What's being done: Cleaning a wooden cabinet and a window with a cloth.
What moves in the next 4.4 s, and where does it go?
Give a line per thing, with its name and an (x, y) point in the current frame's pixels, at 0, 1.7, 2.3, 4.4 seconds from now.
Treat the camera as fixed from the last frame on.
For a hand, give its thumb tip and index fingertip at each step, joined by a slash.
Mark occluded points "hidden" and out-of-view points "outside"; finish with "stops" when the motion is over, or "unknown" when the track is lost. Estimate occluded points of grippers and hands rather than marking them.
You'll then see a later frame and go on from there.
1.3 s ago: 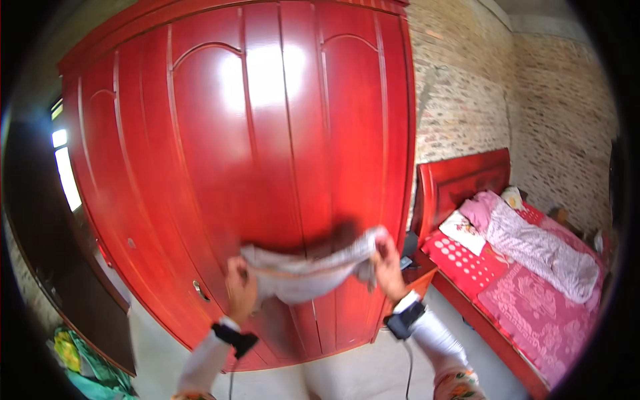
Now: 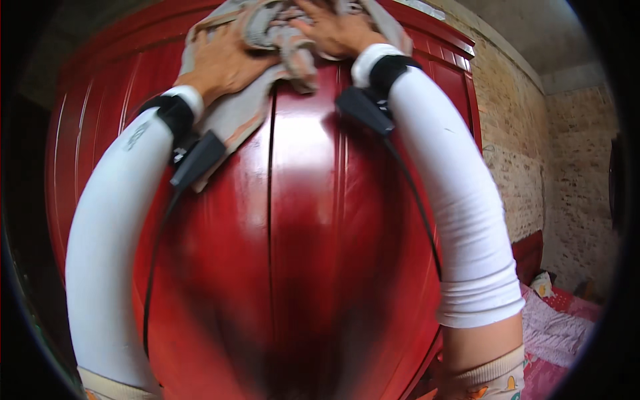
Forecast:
gray cloth with orange stripes: (280, 45) (450, 75) (467, 66) (524, 199)
left hand: (274, 59)/(250, 11) (435, 64)/(418, 31) (464, 59)/(442, 16) (525, 212)/(531, 184)
right hand: (288, 24)/outside (486, 82)/(486, 65) (499, 77)/(504, 62) (525, 199)/(525, 190)

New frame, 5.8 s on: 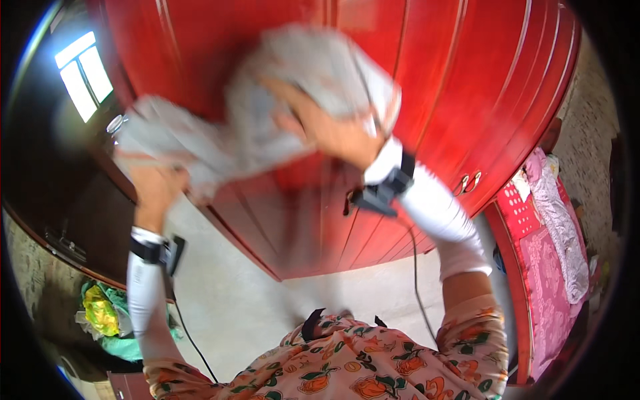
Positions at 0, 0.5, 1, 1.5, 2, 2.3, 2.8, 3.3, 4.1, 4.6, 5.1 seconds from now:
gray cloth with orange stripes: (270, 110) (270, 216) (211, 82) (278, 234) (391, 221) (390, 182) (422, 232) (497, 170) (501, 175) (551, 55) (561, 68)
left hand: (188, 168)/(187, 149) (248, 226)/(237, 210) (193, 126)/(164, 100) (266, 237)/(242, 223) (393, 230)/(382, 218) (384, 193)/(367, 182) (418, 236)/(406, 227) (513, 179)/(505, 166) (495, 186)/(488, 170) (553, 81)/(554, 65) (560, 77)/(561, 59)
right hand: (292, 113)/(277, 78) (264, 222)/(250, 212) (186, 116)/(175, 103) (279, 251)/(275, 240) (393, 230)/(390, 219) (409, 204)/(409, 191) (424, 239)/(419, 227) (501, 171)/(498, 162) (510, 178)/(504, 161) (534, 65)/(545, 47) unknown

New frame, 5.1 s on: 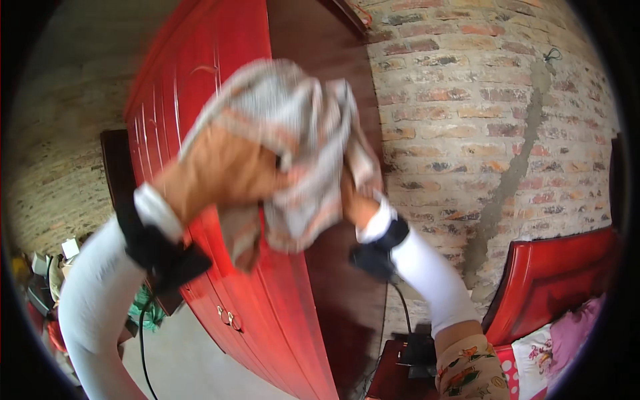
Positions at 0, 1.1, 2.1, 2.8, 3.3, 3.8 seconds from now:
gray cloth with orange stripes: (295, 145) (279, 22) (333, 112) (337, 166) (310, 327) (302, 288)
left hand: (293, 171)/(306, 117) (259, 4)/outside (352, 105)/(331, 83) (312, 152)/(304, 121) (304, 366)/(316, 345) (296, 320)/(306, 292)

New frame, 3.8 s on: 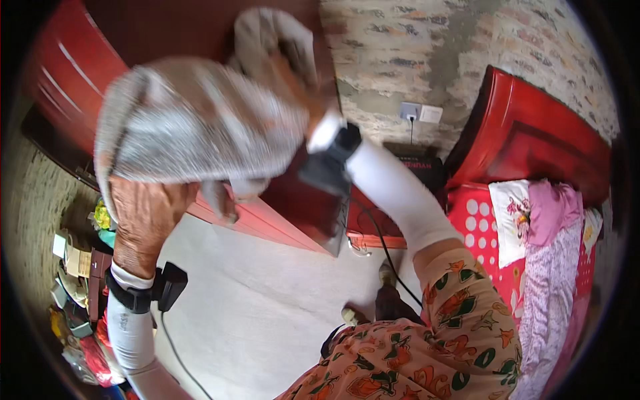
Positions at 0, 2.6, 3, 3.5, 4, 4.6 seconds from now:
gray cloth with orange stripes: (205, 120) (409, 263) (440, 228) (433, 242) (432, 204) (444, 219)
black Hyundai speaker: (415, 168) (415, 168) (415, 168) (416, 163) (409, 168) (403, 183)
left hand: (207, 168)/(200, 122) (398, 261)/(402, 255) (385, 245)/(383, 230) (387, 177)/(390, 152) (378, 169)/(371, 170) (373, 203)/(365, 199)
right hand: (266, 102)/(265, 72) (413, 263)/(409, 254) (426, 232)/(429, 222) (443, 238)/(440, 234) (437, 203)/(435, 196) (448, 217)/(445, 207)

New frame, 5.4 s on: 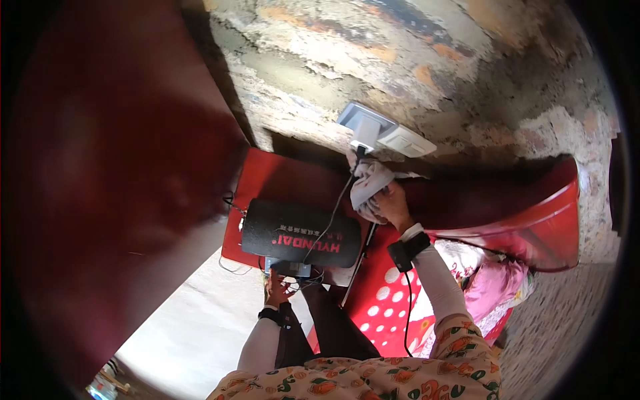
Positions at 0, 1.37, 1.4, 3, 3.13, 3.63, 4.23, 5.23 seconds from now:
gray cloth with orange stripes: (370, 186) (301, 169) (304, 170) (359, 273) (363, 285) (258, 237) (290, 237) (259, 209)
small gray rectangular device: (288, 268) (293, 268) (292, 269) (290, 245) (301, 250) (317, 255) stops
left hand: (273, 269)/(283, 276) (293, 275)/(296, 278) (293, 275)/(296, 278) (284, 250)/(274, 248) (287, 257)/(276, 251) (272, 263)/(272, 257) (319, 281)/(320, 273) (313, 265)/(315, 247)
right hand: (373, 188)/(371, 174) (320, 175)/(313, 174) (323, 177)/(317, 176) (360, 281)/(367, 270) (363, 292)/(376, 278) (260, 257)/(257, 247) (298, 250)/(297, 247) (261, 216)/(264, 200)

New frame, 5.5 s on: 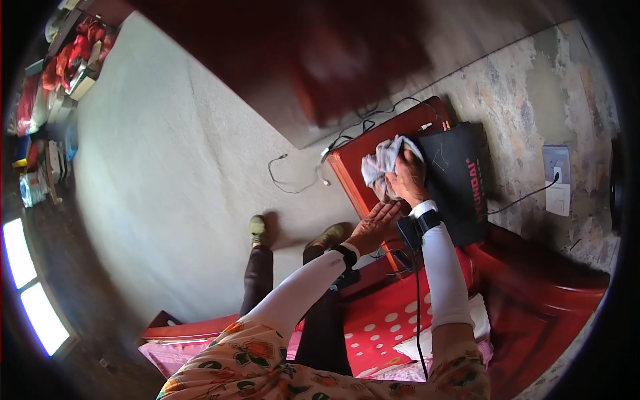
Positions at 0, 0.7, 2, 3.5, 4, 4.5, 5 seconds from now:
gray cloth with orange stripes: (388, 165) (389, 187) (387, 188) (483, 307) (431, 318) (390, 317) (383, 298)
cable with white adapter: (295, 185) (295, 185) (303, 207) hidden (466, 177) (401, 155) (404, 154)
left hand: (390, 230)/(399, 217) (289, 193)/(298, 192) (278, 202)/(281, 198) unknown
right hand: (389, 171)/(394, 153) (387, 211)/(393, 192) (387, 210)/(393, 189) (479, 315)/(496, 306) (427, 328)/(443, 319) (386, 325)/(403, 313) (389, 310)/(401, 294)

